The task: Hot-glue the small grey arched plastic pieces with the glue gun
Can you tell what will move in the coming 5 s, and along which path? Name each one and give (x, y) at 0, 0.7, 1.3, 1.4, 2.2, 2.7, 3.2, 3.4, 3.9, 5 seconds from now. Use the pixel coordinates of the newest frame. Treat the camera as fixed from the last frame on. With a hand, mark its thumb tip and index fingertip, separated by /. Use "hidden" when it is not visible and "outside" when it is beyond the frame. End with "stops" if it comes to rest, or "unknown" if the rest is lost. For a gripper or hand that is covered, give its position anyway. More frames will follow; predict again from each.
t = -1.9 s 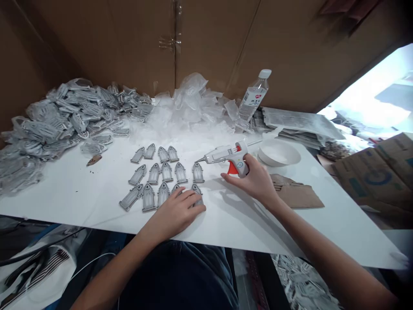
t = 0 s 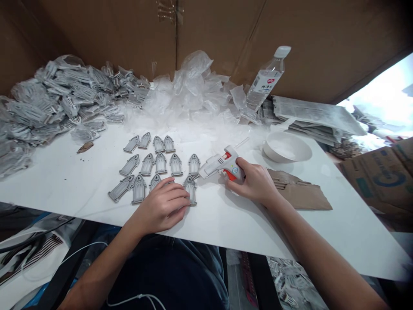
white hot glue gun with red trigger: (223, 164) (222, 165) (222, 165) (222, 165) (223, 164) (223, 164) (227, 162) (228, 162) (220, 172) (218, 173)
right hand: (228, 178)/(238, 172) (221, 181)/(237, 173) (221, 180)/(234, 173) (221, 181)/(235, 173) (222, 179)/(236, 172) (223, 178)/(239, 173) (226, 178)/(248, 172) (227, 179)/(250, 174) (226, 185)/(239, 182) (222, 188)/(237, 181)

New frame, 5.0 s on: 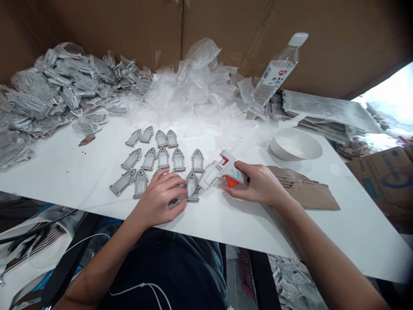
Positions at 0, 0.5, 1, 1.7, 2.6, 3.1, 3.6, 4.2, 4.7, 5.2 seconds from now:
white hot glue gun with red trigger: (223, 170) (222, 170) (222, 170) (223, 170) (225, 170) (222, 162) (225, 170) (237, 164) (247, 157) (245, 159)
left hand: (185, 195)/(187, 198) (185, 195)/(187, 198) (185, 195)/(187, 198) (185, 195)/(187, 197) (185, 195)/(186, 197) (162, 198)/(168, 193) (167, 201)/(176, 197) (167, 199)/(175, 196) (191, 213)/(196, 197) (195, 212)/(196, 198)
right hand: (226, 185)/(242, 178) (227, 185)/(242, 179) (231, 183)/(241, 179) (225, 187)/(243, 179) (228, 186)/(246, 179) (218, 178)/(241, 176) (214, 179)/(234, 183) (224, 174)/(245, 183) (230, 170)/(256, 177) (230, 171)/(256, 178)

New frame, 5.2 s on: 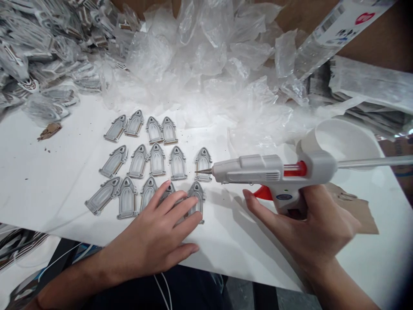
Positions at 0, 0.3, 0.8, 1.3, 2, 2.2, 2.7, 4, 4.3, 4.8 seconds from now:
white hot glue gun with red trigger: (276, 174) (275, 173) (248, 184) (232, 195) (232, 194) (238, 191) (270, 173) (227, 163) stops
grey arched plastic piece: (169, 193) (169, 193) (169, 193) (169, 193) (169, 193) (168, 203) (170, 193) (171, 167) stops
grey arched plastic piece: (148, 193) (148, 193) (148, 193) (148, 193) (148, 193) (146, 201) (153, 194) hidden hidden hidden
left hand: (197, 241)/(199, 219) (194, 244)/(196, 217) (154, 229)/(159, 220) (156, 222)/(168, 218) (138, 199)/(148, 195) (157, 216)/(165, 176) (171, 218)/(175, 162) (159, 188)/(170, 173) stops
right hand: (248, 187)/(292, 208) (246, 188)/(293, 209) (228, 197)/(265, 218) (218, 202)/(242, 209) (219, 200)/(241, 204) (224, 198)/(247, 201) (251, 182)/(280, 202) (224, 171)/(239, 182) (225, 172)/(236, 176) (220, 170)/(239, 179)

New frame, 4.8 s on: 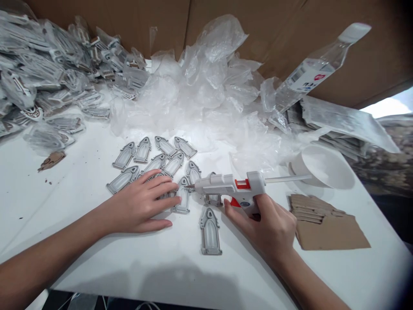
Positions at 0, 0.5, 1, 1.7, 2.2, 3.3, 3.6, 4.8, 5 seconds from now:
white hot glue gun with red trigger: (235, 188) (233, 188) (235, 187) (233, 190) (229, 192) (229, 192) (231, 191) (221, 179) (217, 181)
left hand: (171, 217)/(180, 201) (171, 218)/(180, 200) (170, 217)/(180, 200) (170, 218)/(180, 200) (170, 218)/(180, 200) (170, 218)/(180, 200) (170, 219)/(180, 200) (150, 216)/(161, 195) (153, 219)/(163, 196)
right hand: (229, 196)/(250, 206) (226, 196)/(251, 212) (228, 196)/(252, 210) (228, 202)/(257, 214) (227, 204)/(255, 216) (224, 206)/(254, 213) (227, 206)/(256, 212) (210, 194)/(236, 206) (206, 193)/(232, 206)

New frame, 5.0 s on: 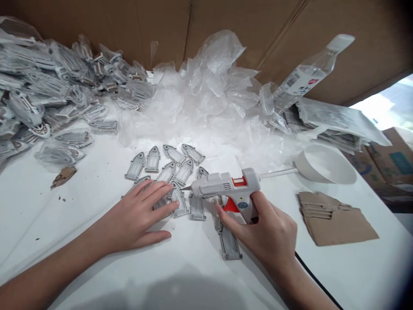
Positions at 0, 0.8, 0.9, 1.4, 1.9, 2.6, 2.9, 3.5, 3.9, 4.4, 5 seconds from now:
white hot glue gun with red trigger: (231, 187) (227, 190) (227, 191) (227, 191) (228, 189) (238, 186) (230, 192) (226, 195) (226, 195) (229, 195) (229, 197)
left hand: (170, 230)/(177, 205) (174, 238)/(180, 210) (174, 237)/(180, 210) (172, 239)/(179, 211) (173, 238)/(180, 211) (171, 236)/(179, 210) stops
right hand: (221, 200)/(249, 211) (224, 203)/(248, 217) (223, 203)/(246, 217) (233, 206)/(247, 218) (221, 201)/(249, 216) (230, 204)/(264, 215) (230, 209)/(253, 213) (237, 214)/(252, 218) (227, 214)/(250, 215) (228, 215)/(252, 212) (227, 218)/(253, 215)

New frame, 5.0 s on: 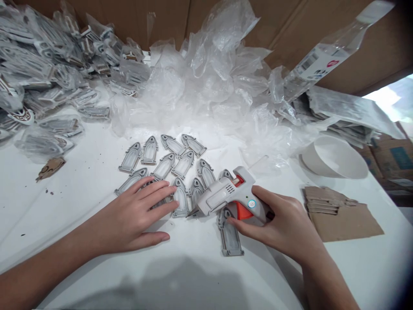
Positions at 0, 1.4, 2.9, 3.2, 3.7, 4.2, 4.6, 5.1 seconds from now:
white hot glue gun with red trigger: (232, 191) (243, 182) (238, 184) (233, 187) (229, 187) (235, 196) stops
left hand: (168, 230)/(177, 206) (161, 238)/(174, 226) (172, 226)/(177, 223) stops
right hand: (230, 213)/(258, 211) (233, 203)/(275, 212) (230, 201)/(267, 211) (226, 206)/(261, 212) (222, 205)/(256, 214) (228, 208)/(264, 229) (234, 209)/(259, 230) (232, 209)/(263, 228)

